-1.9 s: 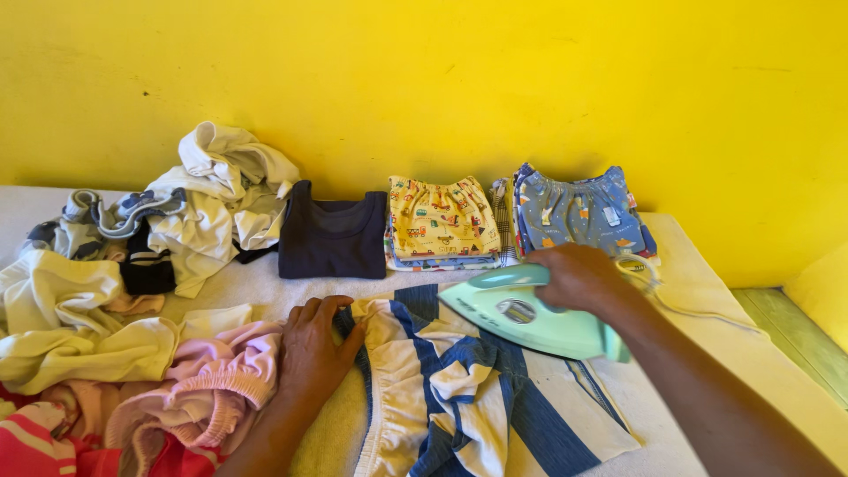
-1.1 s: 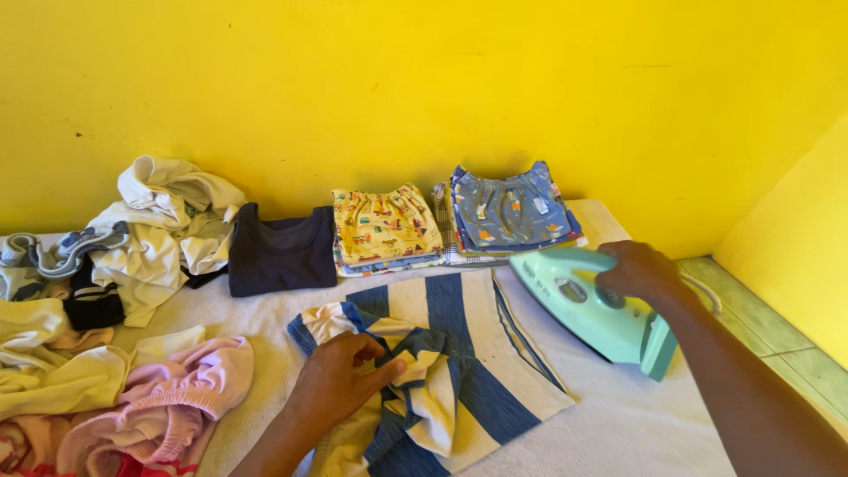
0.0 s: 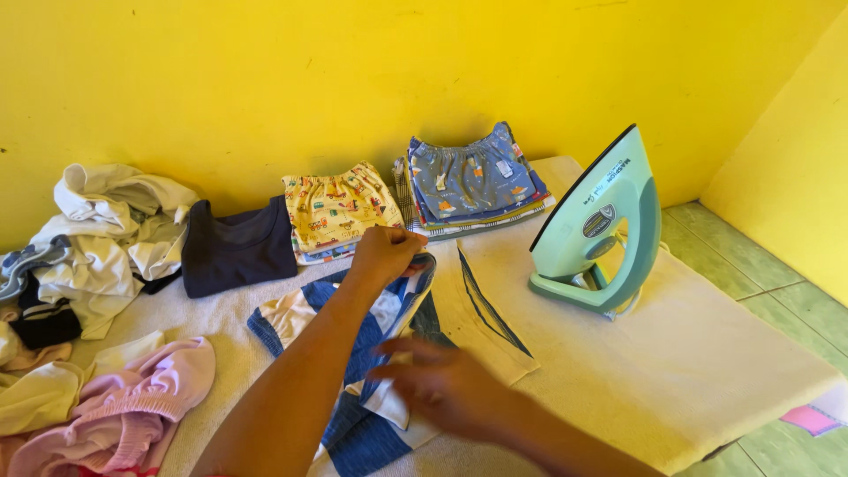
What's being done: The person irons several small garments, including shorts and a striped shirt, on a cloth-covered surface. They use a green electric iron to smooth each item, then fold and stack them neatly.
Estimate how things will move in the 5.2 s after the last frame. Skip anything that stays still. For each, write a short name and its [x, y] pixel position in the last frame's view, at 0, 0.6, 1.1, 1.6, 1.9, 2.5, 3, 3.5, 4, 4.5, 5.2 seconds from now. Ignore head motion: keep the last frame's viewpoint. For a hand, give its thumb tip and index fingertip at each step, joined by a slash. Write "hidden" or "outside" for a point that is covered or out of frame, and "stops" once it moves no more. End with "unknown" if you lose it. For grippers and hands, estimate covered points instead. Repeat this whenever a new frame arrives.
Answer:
green electric iron: [600, 228] [600, 228] [600, 228] [600, 228] [579, 219] [406, 300] [437, 281] [364, 299] [410, 335] [470, 338] [422, 388]
left hand: [417, 241]/[422, 247] [432, 254]/[426, 246] [444, 256]/[437, 250] [434, 301]/[433, 274] [282, 313]/[265, 284] [274, 306]/[239, 277] [285, 359]/[249, 301] [288, 366]/[242, 323] [297, 400]/[252, 335] [293, 435]/[252, 354] [297, 453]/[267, 369]
right hand: [405, 380]/[389, 367] [478, 381]/[488, 374] [517, 376]/[508, 361] [607, 301]/[653, 281] [588, 258]/[614, 232] [423, 286]/[419, 266] [448, 268]/[438, 241] [386, 279]/[373, 256] [432, 316]/[422, 303] [485, 327]/[481, 312] [455, 368]/[449, 351]

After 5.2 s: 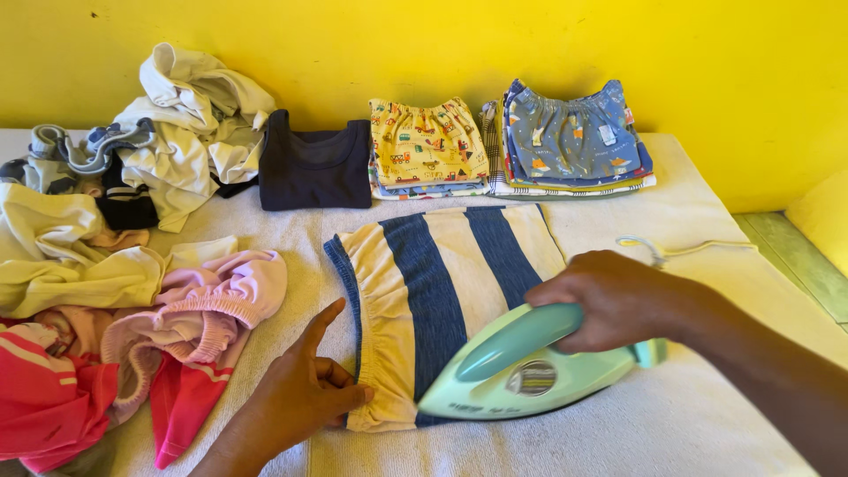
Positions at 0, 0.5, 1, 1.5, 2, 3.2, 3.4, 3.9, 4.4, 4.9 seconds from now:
green electric iron: [537, 366] [616, 322] [702, 229] [731, 232] [733, 244] [733, 244] [733, 244] [733, 244] [733, 244] [719, 244]
blue and white striped shorts: [448, 311] [447, 312] [484, 307] [532, 308] [532, 297] [508, 229] [486, 264] [475, 227] [478, 301] [474, 301]
left hand: [371, 393]/[344, 304] [364, 367]/[324, 298] [417, 289]/[356, 214] [537, 276]/[545, 243] [501, 336]/[509, 320] [442, 236]/[439, 218] [411, 308]/[424, 287] [409, 199]/[406, 183] [420, 357]/[419, 326] [457, 377]/[452, 307]
right hand: [554, 350]/[548, 330] [619, 303]/[616, 285] [724, 231]/[736, 225] [736, 259]/[746, 265] [761, 297]/[796, 293] [644, 240]/[633, 225] [611, 296]/[598, 281] [600, 219]/[591, 205] [633, 333]/[618, 324] [709, 288]/[735, 285]

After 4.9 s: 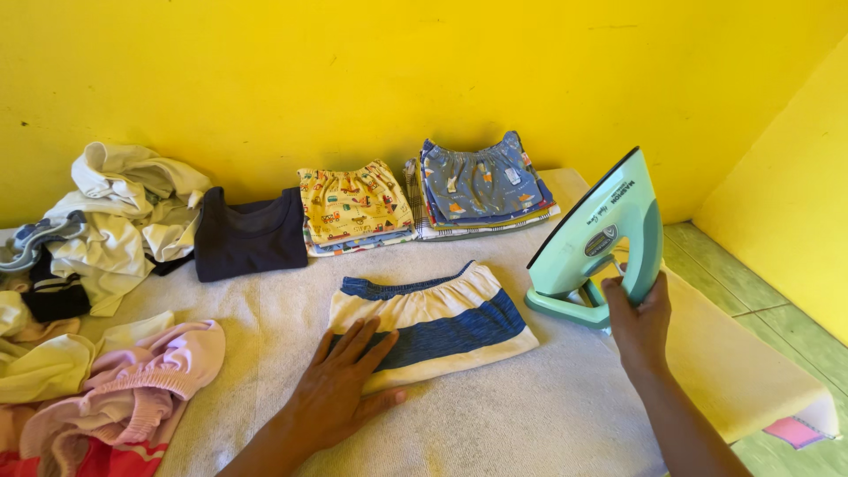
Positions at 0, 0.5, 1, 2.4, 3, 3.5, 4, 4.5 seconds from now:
green electric iron: [600, 241] [461, 329] [429, 327] [472, 327] [620, 239] [636, 235] stops
blue and white striped shorts: [431, 326] [431, 326] [431, 326] [431, 326] [431, 326] [431, 326] [423, 332] [443, 243]
left hand: [401, 395]/[391, 331] [339, 392]/[333, 384] [325, 385]/[319, 384] [392, 327]/[392, 309] [433, 354]/[420, 313] [420, 344]/[409, 309] [359, 335]/[322, 285] [388, 228]/[369, 185]
right hand: [607, 280]/[626, 274] [470, 310]/[458, 281] [436, 304]/[430, 290] [472, 305]/[458, 285] [632, 236]/[646, 229] [639, 261]/[656, 271] [505, 293]/[522, 288] [505, 209]/[517, 192]

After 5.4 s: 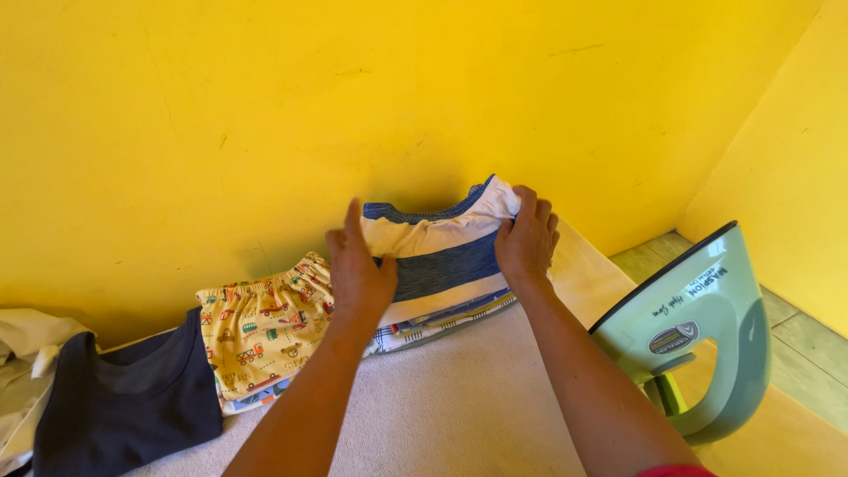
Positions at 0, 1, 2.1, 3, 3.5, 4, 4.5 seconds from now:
blue and white striped shorts: [440, 254] [419, 259] stops
white whale-print shorts: outside outside outside outside [251, 444] [537, 377] outside
left hand: [390, 256]/[360, 199] [439, 250]/[417, 220] outside outside outside [318, 204]/[319, 176] outside
right hand: [504, 223]/[514, 193] [457, 235]/[467, 210] outside outside [430, 311]/[425, 267] [765, 284]/[825, 237] outside

